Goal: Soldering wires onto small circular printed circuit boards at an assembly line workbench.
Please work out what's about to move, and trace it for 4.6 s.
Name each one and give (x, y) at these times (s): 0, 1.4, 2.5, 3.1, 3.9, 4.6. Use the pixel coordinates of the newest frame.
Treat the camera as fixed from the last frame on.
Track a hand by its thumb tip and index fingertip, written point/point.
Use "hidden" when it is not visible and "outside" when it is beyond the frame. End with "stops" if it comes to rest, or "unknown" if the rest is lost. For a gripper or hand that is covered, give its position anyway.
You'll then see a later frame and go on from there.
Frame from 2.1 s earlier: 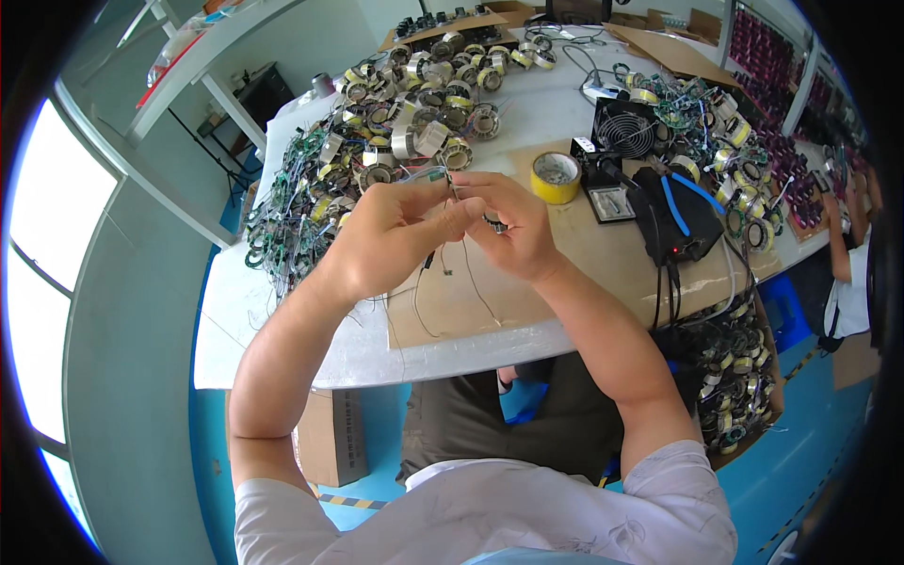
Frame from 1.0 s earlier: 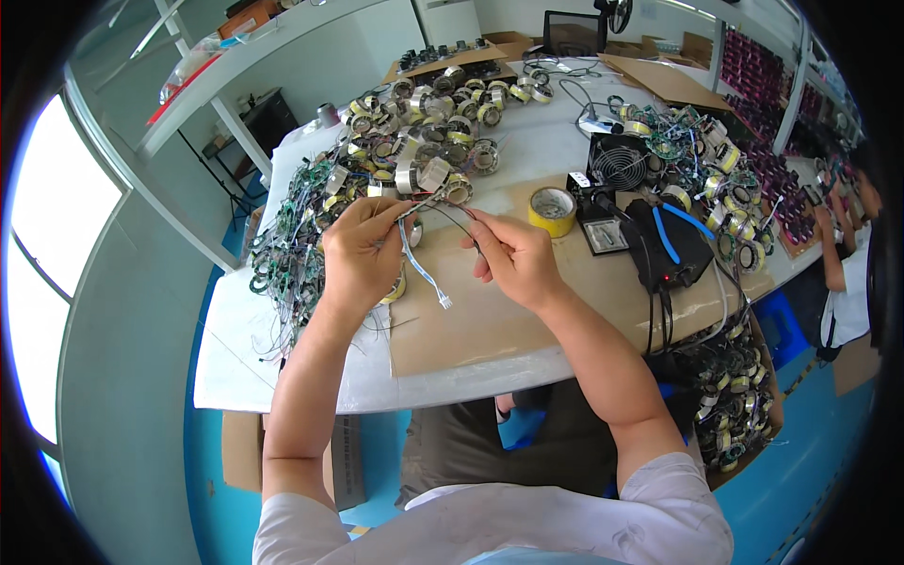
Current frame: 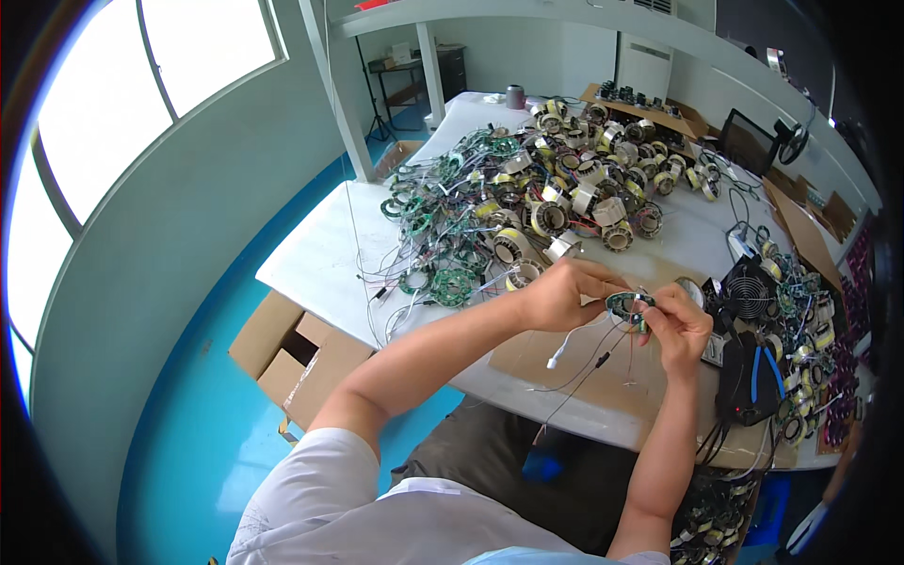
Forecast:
green ring circuit board with wires: (629, 307) (602, 275) (607, 276) (616, 275) stops
motor stator with yellow tape: (688, 294) (647, 305) (621, 328) stops
left hand: (610, 304)/(628, 290) (591, 270)/(590, 257) (599, 276)/(602, 257) (599, 281)/(609, 264) stops
right hand: (645, 311)/(646, 304) (623, 320)/(650, 272) (626, 286)/(623, 275) (612, 290)/(617, 285) stops

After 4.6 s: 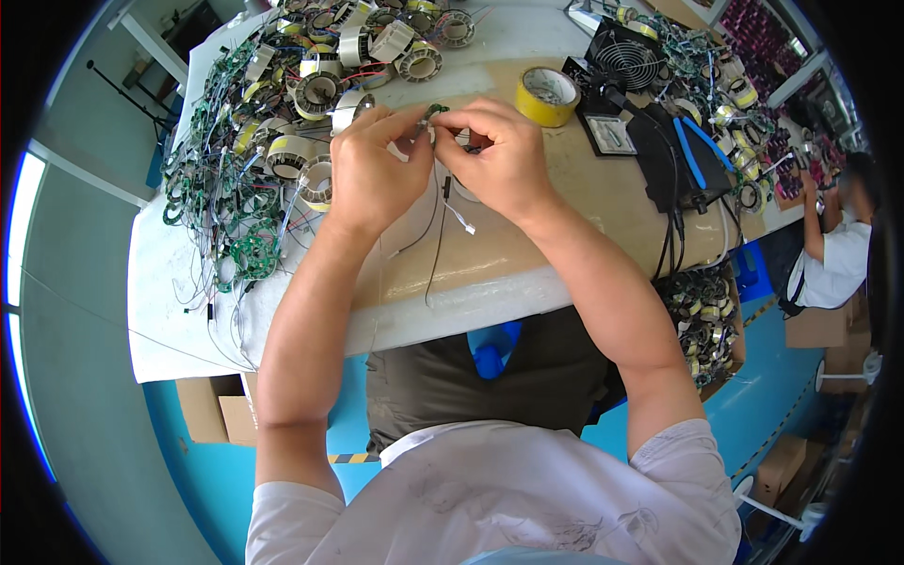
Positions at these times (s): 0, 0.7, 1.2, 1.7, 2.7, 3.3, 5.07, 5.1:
green ring circuit board with wires: (435, 113) (442, 113) (442, 113) (412, 121) (402, 113) (440, 134) (441, 101) (440, 103)
motor stator with yellow tape: (468, 184) (468, 184) (468, 184) (473, 164) (465, 163) stops
thin solder wire: (380, 290) hidden hidden (378, 293) hidden hidden (376, 258) (376, 259)
left hand: (422, 135)/(424, 107) (421, 138)/(430, 113) (423, 135)/(429, 113) (415, 128)/(407, 113) (398, 119)/(399, 98) (431, 138)/(436, 121) (420, 115)/(421, 94) (420, 115)/(421, 94)
right hand: (442, 134)/(442, 122) (443, 145)/(450, 132) (444, 141)/(450, 127) (460, 188)/(483, 150) (481, 165)/(475, 156) (466, 140)/(474, 142) (442, 123)/(442, 111) (443, 123)/(442, 111)

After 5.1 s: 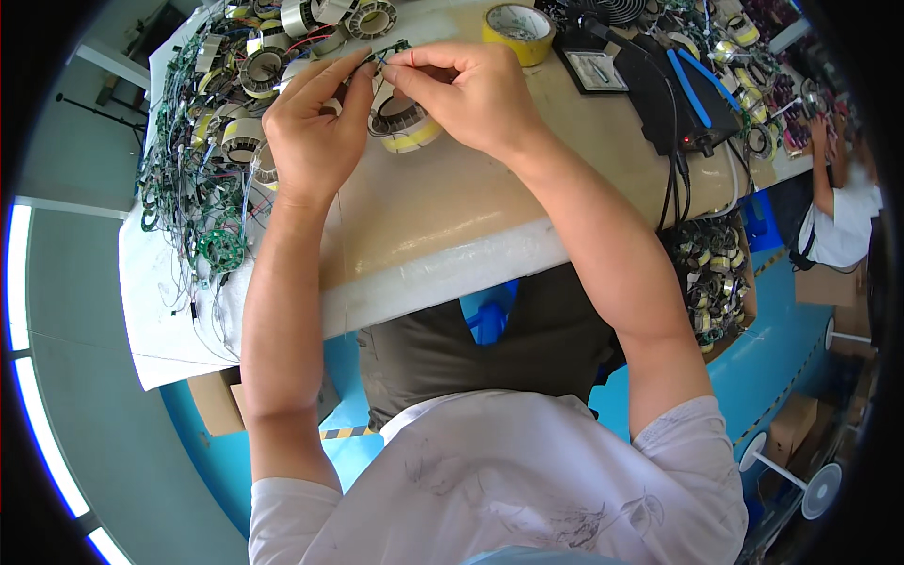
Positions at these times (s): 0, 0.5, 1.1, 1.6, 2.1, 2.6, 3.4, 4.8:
green ring circuit board with wires: (390, 54) (392, 52) (394, 59) (396, 58) (390, 56) (393, 54) (394, 33) (414, 55)
left hand: (368, 71)/(366, 49) (369, 73)/(367, 52) (374, 75)/(369, 62) (370, 63)/(366, 63) (368, 63)/(365, 62) (372, 62)/(368, 60) (387, 59)/(383, 47) (359, 62)/(361, 67)
right hand: (394, 75)/(395, 63) (397, 74)/(395, 61) (394, 83)/(393, 71) (401, 62)/(410, 41) (405, 55)/(404, 50) (401, 62)/(407, 59) (418, 53)/(421, 52) (440, 44)/(438, 39)

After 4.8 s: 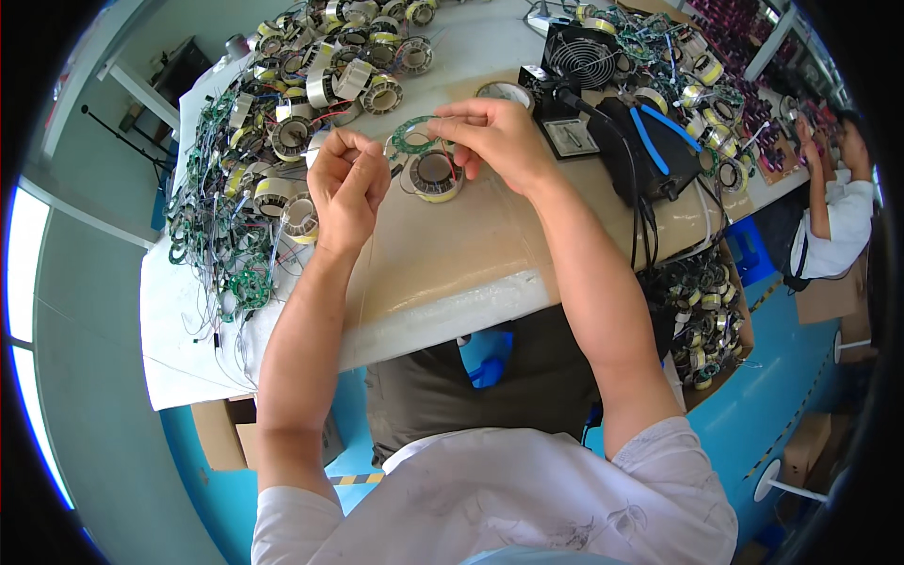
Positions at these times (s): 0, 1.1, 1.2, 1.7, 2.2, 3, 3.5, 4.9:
black soldering iron: (569, 97) (569, 97) (569, 97) (597, 104) (517, 194) (506, 196) hidden (526, 154)
thin solder wire: (362, 290) (373, 277) (373, 276) (377, 272) (373, 272) (372, 278) (373, 273) (376, 270)
left hand: (371, 142)/(373, 146) (402, 149)/(403, 148) (401, 151)/(402, 149) (400, 150)/(402, 150) (401, 151)/(402, 148) (399, 154)/(401, 148) (402, 156)/(401, 152) (404, 158)/(405, 155)
right hand: (436, 125)/(435, 119) (447, 113)/(444, 112) (479, 96)/(474, 107) (598, 98)/(586, 106) (536, 198)/(543, 177) (514, 200)/(516, 183) unknown

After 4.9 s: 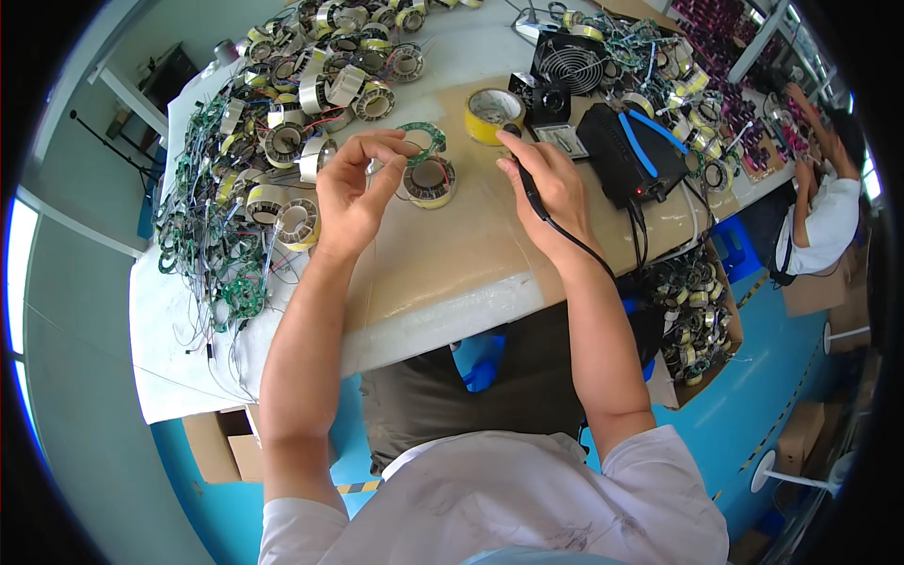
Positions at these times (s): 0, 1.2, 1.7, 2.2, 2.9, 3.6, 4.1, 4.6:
black soldering iron: (520, 158) (523, 148) (529, 177) stops
right hand: (508, 162)/(504, 136) (529, 170)/(530, 135) (549, 179)/(535, 163) (542, 177)/(528, 162) (542, 178)/(532, 163) (540, 177)/(530, 162) (549, 176)/(538, 164) (541, 177)/(530, 163)

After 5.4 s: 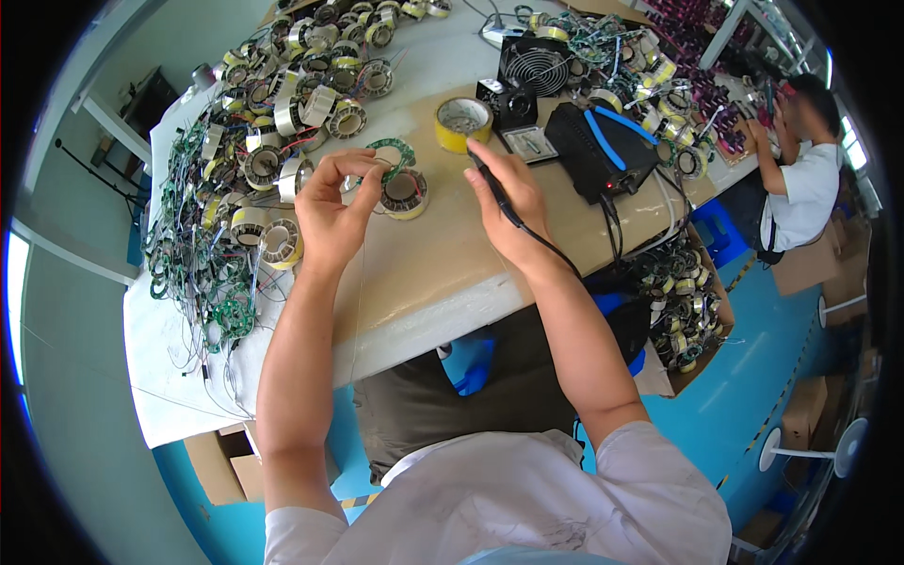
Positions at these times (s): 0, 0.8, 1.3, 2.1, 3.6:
green ring circuit board with wires: (390, 157) (386, 161) (665, 32) hidden hidden
motor stator with yellow tape: (403, 194) (406, 190) (656, 62) hidden hidden
black soldering iron: (487, 175) (529, 113) stops
left hand: (377, 175)/(375, 169) (372, 174)/(371, 169) (319, 159)/(320, 167) (416, 204)/(428, 207) (328, 161)/(344, 159)
right hand: (478, 170)/(482, 143) (410, 195)/(421, 186) (681, 49)/(679, 50) (609, 8)/(608, 8) (419, 96)/(439, 73)

